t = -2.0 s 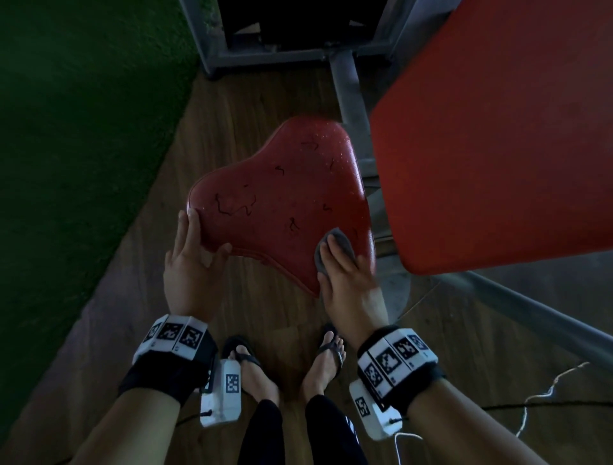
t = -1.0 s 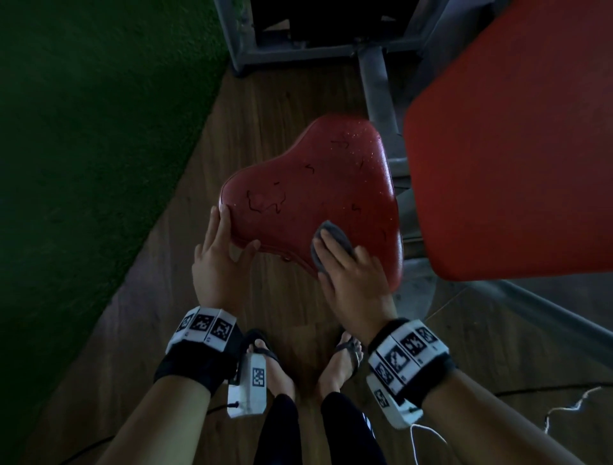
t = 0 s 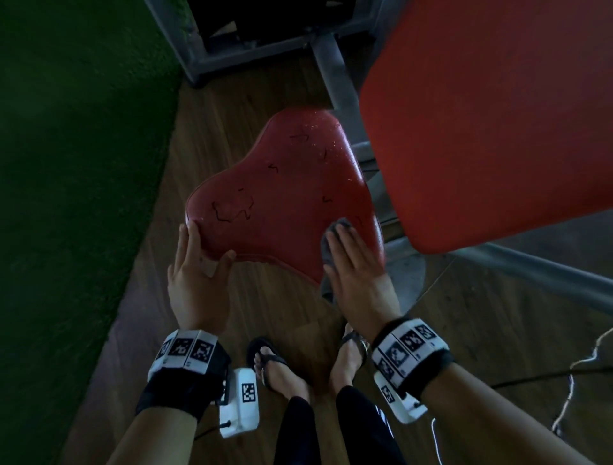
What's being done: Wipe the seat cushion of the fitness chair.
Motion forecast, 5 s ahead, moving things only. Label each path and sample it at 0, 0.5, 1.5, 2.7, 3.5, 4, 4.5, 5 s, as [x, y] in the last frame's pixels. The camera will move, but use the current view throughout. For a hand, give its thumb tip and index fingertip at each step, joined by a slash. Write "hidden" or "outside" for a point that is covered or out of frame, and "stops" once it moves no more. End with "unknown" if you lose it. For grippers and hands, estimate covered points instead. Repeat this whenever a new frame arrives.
grey cleaning cloth: [336, 257] [354, 245] [341, 288] [340, 291] [363, 240] [364, 233] [360, 217] [360, 215]
left hand: [232, 250]/[189, 221] [231, 250]/[189, 221] [208, 243]/[187, 220] [204, 239]/[188, 218] [228, 246]/[183, 220] stops
right hand: [328, 266]/[334, 236] [346, 237]/[354, 210] [344, 272]/[395, 272] [353, 268]/[386, 265] [361, 203]/[378, 199] [364, 201]/[377, 186] [357, 185]/[369, 168] [358, 181]/[368, 164]

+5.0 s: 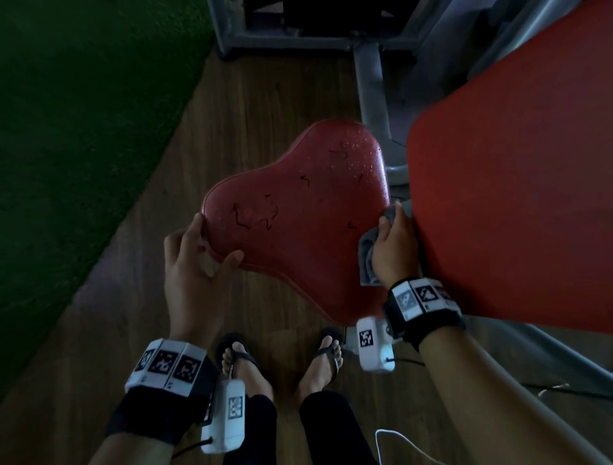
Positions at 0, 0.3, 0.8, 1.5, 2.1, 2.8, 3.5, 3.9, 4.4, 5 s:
grey cleaning cloth: [376, 249] [378, 264] [369, 266] [344, 282] [338, 258] [317, 229] [339, 227] [347, 219] [359, 218] [369, 244]
right hand: [384, 215]/[397, 199] [383, 231]/[396, 207] [365, 245]/[378, 217] [335, 272]/[343, 244] [317, 258]/[319, 223] [293, 229]/[289, 192] [319, 215]/[325, 181] [341, 194]/[357, 166] [352, 193]/[368, 164] [374, 208]/[395, 192]

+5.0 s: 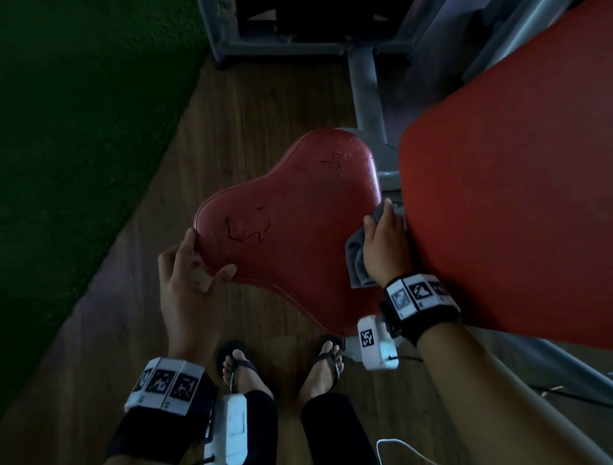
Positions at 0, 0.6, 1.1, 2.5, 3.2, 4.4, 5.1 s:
grey cleaning cloth: [364, 251] [363, 233] [358, 226] [341, 193] [314, 195] [347, 158] [335, 161]
right hand: [368, 216]/[389, 198] [367, 197]/[383, 183] [366, 193]/[380, 172] [334, 176]/[337, 144] [289, 196]/[289, 161] [323, 115]/[325, 125] [309, 127]/[304, 129]

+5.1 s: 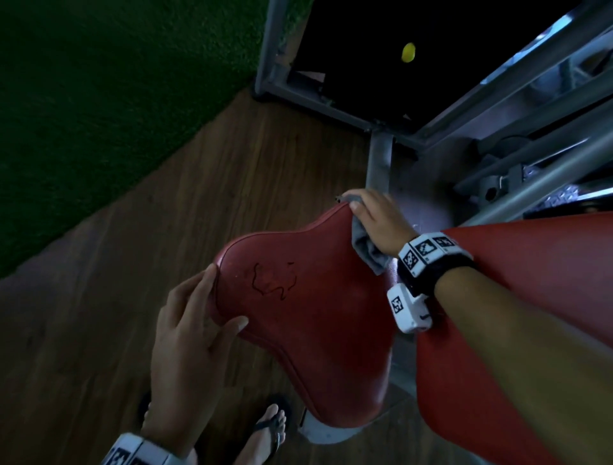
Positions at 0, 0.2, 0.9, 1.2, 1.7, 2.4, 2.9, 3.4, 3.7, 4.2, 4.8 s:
grey cleaning cloth: [366, 237] [369, 234] [335, 242] [328, 245] [305, 258] [322, 290] [315, 310] [316, 328] [310, 355] [310, 356] [323, 355]
left hand: [244, 322]/[212, 269] [243, 320]/[210, 268] [241, 320]/[210, 267] [238, 320]/[208, 267] [239, 318]/[209, 268] [239, 318]/[210, 267] [240, 317]/[207, 268] [240, 317]/[207, 268] [239, 316]/[206, 268] [239, 314]/[206, 265] [326, 383]/[326, 331]
right hand: [354, 199]/[344, 197] [359, 194]/[349, 197] [299, 212]/[294, 217] [291, 212]/[284, 219] [267, 221]/[259, 227] [309, 256]/[307, 228] [295, 284]/[285, 256] [296, 302]/[289, 271] [288, 339]/[278, 306] [279, 361]/[282, 314] [378, 357]/[395, 332]

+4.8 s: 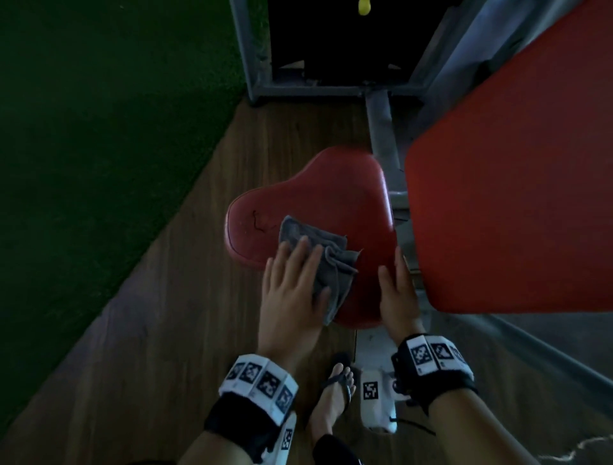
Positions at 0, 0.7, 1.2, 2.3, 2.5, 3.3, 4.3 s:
grey cleaning cloth: [320, 263] [321, 256] [272, 244] [239, 226] [250, 253] [267, 234] [248, 216]
left hand: [328, 284]/[317, 244] [347, 278]/[336, 242] [277, 263]/[283, 225] [241, 231]/[245, 204] [250, 277]/[262, 242] [298, 236]/[299, 210] [259, 209]/[255, 190]

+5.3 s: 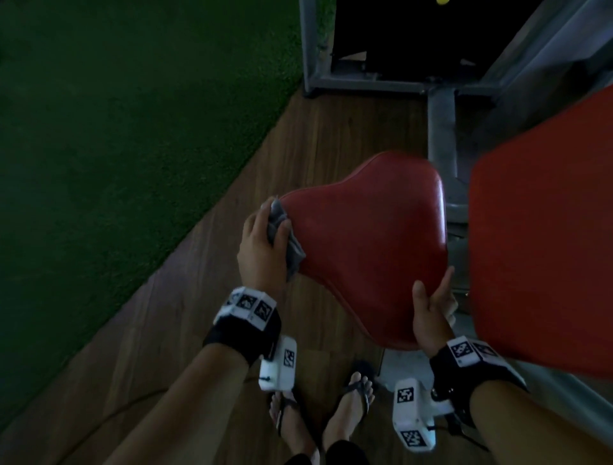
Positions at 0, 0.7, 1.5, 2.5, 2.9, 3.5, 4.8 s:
grey cleaning cloth: [284, 240] [286, 227] [292, 253] [351, 296] [355, 300] [313, 261] [362, 247]
left hand: [285, 220]/[270, 199] [284, 209]/[266, 191] [301, 243]/[273, 224] [365, 288]/[337, 258] [370, 292]/[344, 262] [351, 252]/[331, 221] [311, 232]/[295, 190]
right hand: [421, 280]/[453, 266] [420, 281]/[451, 268] [416, 285]/[451, 269] [417, 288]/[457, 264] [418, 290]/[455, 267] [421, 293]/[458, 270] [341, 264]/[366, 236]

